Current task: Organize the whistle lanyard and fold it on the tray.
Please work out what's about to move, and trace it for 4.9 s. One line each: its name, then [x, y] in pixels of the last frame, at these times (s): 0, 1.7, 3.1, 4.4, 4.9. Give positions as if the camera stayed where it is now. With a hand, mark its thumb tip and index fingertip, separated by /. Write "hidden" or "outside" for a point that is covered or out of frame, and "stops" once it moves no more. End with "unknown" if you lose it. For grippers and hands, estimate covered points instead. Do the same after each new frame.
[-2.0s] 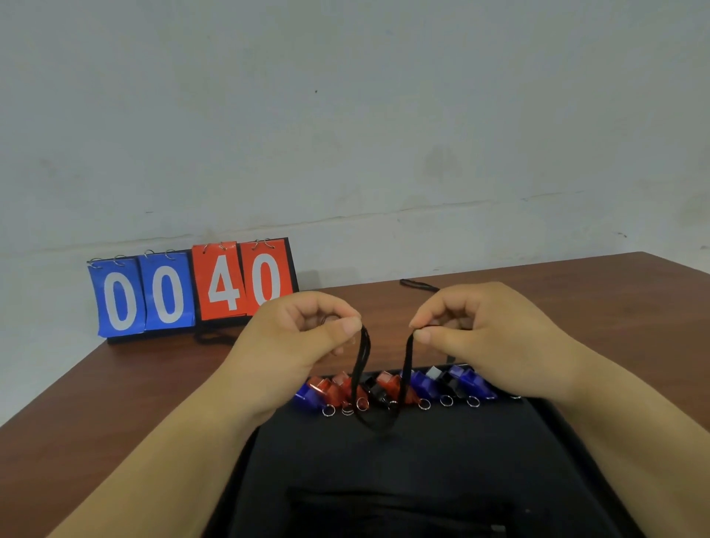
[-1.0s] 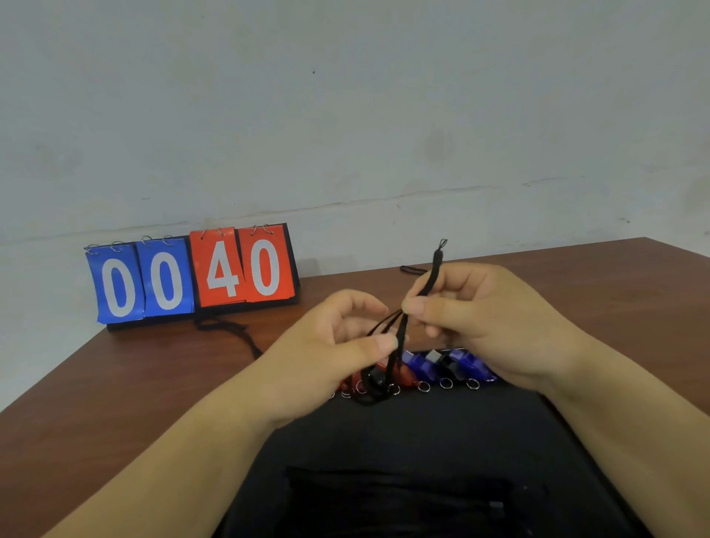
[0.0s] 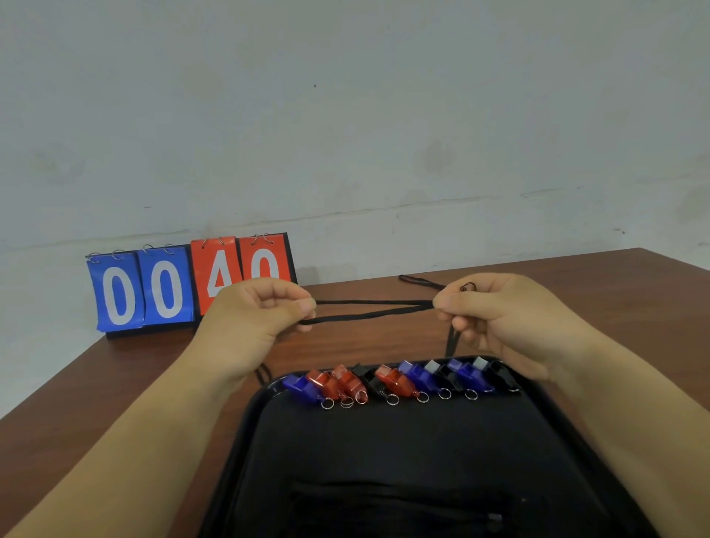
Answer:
black lanyard: [372, 310] [387, 475] [382, 479] stops
black lanyard: [262, 373] [262, 373] [241, 362] [251, 315] [251, 334]
left hand: [309, 304]/[312, 299] [307, 479]/[314, 470] [241, 360]/[257, 345] [269, 250]/[272, 237] [229, 234]/[229, 224]
right hand: [432, 307]/[432, 308] [461, 476]/[455, 480] [257, 377]/[278, 369] [295, 357]/[291, 357] [279, 343]/[290, 349]

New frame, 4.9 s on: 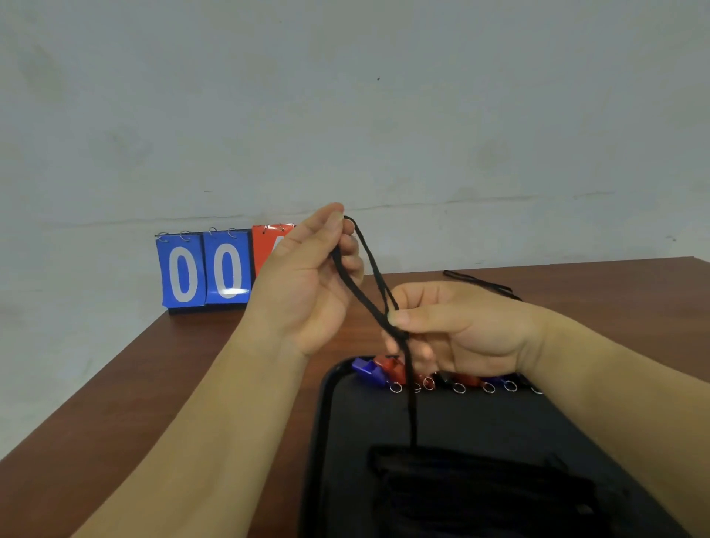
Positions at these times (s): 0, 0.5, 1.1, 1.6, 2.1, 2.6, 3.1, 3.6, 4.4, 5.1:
black lanyard: [383, 313] [454, 306] [475, 334] [474, 345] [467, 330] [461, 409] [460, 442] [461, 444] [462, 449] [465, 450]
left hand: [345, 220]/[347, 211] [394, 274]/[401, 267] [406, 340]/[422, 320] [408, 357]/[421, 341] [399, 322]/[408, 313] [399, 412]/[401, 409] [397, 438]/[398, 436] [395, 438]/[404, 440] [410, 437]/[418, 438] [489, 349]/[493, 331]
right hand: [385, 325]/[398, 331] [506, 323]/[505, 330] [544, 340]/[535, 338] [532, 347]/[535, 345] [533, 342]/[534, 339] [535, 414]/[530, 408] [527, 443]/[526, 441] [525, 442]/[528, 450] [528, 440]/[524, 450] [552, 340]/[552, 331]

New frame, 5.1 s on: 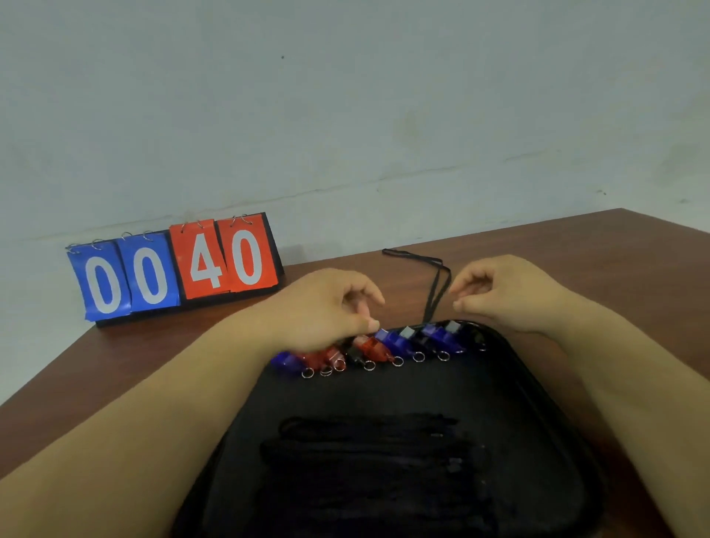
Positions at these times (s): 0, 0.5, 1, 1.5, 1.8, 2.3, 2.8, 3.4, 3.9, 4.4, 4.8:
black lanyard: [439, 267] [445, 268] [424, 276] [396, 280] [385, 277] [350, 293] [366, 299] [374, 311] [368, 363] stops
left hand: [381, 324]/[387, 306] [433, 312]/[422, 316] [433, 257]/[433, 267] [358, 282]/[365, 266] [336, 286]/[342, 279] [300, 243]/[304, 225] [313, 287]/[312, 270] [280, 296]/[290, 292] [356, 299]/[353, 290] [364, 303]/[361, 296] [366, 307]/[361, 302]
right hand: [454, 307]/[452, 298] [461, 306]/[455, 296] [437, 287]/[445, 259] [432, 280]/[438, 266] [430, 276]/[433, 271] [393, 309]/[389, 305] [415, 287]/[415, 284] [444, 257]/[437, 250] [385, 323]/[382, 318] [386, 312]/[381, 294] [384, 312]/[381, 300]

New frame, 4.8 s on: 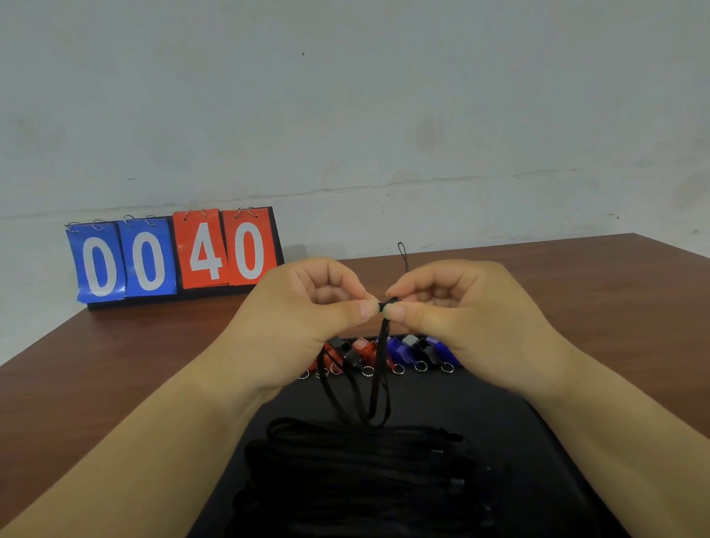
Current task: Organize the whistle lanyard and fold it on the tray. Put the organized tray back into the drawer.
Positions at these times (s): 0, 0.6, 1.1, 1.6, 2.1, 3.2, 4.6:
black lanyard: [372, 368] [374, 353] [374, 289] [351, 384] [358, 413] [354, 424] hidden
black plastic tray: [386, 435] [386, 435] [386, 435] [386, 435] [386, 435] [386, 435] [367, 441]
left hand: [372, 306]/[368, 300] [386, 323]/[386, 314] [326, 286]/[328, 288] [294, 388]/[293, 388] [299, 397]/[304, 404] [286, 411]/[298, 410] outside/[217, 429]
right hand: [391, 313]/[389, 299] [410, 277]/[413, 275] [422, 281]/[425, 285] [422, 364]/[427, 367] [430, 406]/[435, 407] [429, 415]/[426, 410] [496, 523]/[506, 403]

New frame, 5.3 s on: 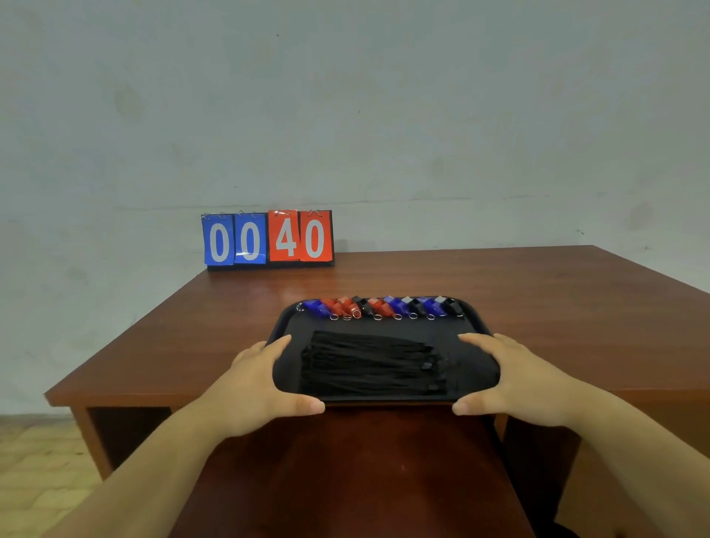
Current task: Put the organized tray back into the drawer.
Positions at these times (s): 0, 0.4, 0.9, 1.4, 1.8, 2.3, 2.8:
black plastic tray: [383, 349] [349, 416] outside outside [335, 510] [337, 510] [343, 480]
wooden desk drawer: [355, 477] [355, 477] [355, 477] [355, 477] [355, 477] [355, 477] [362, 521]
left hand: [323, 406]/[293, 332] [259, 516]/[239, 385] outside/[180, 514] outside/[221, 513] outside/[236, 470] outside/[230, 472] [267, 510]/[242, 452]
right hand: [455, 409]/[455, 332] [442, 510]/[438, 379] outside/[425, 503] outside/[424, 509] outside/[425, 485] outside/[434, 480] [406, 521]/[431, 459]

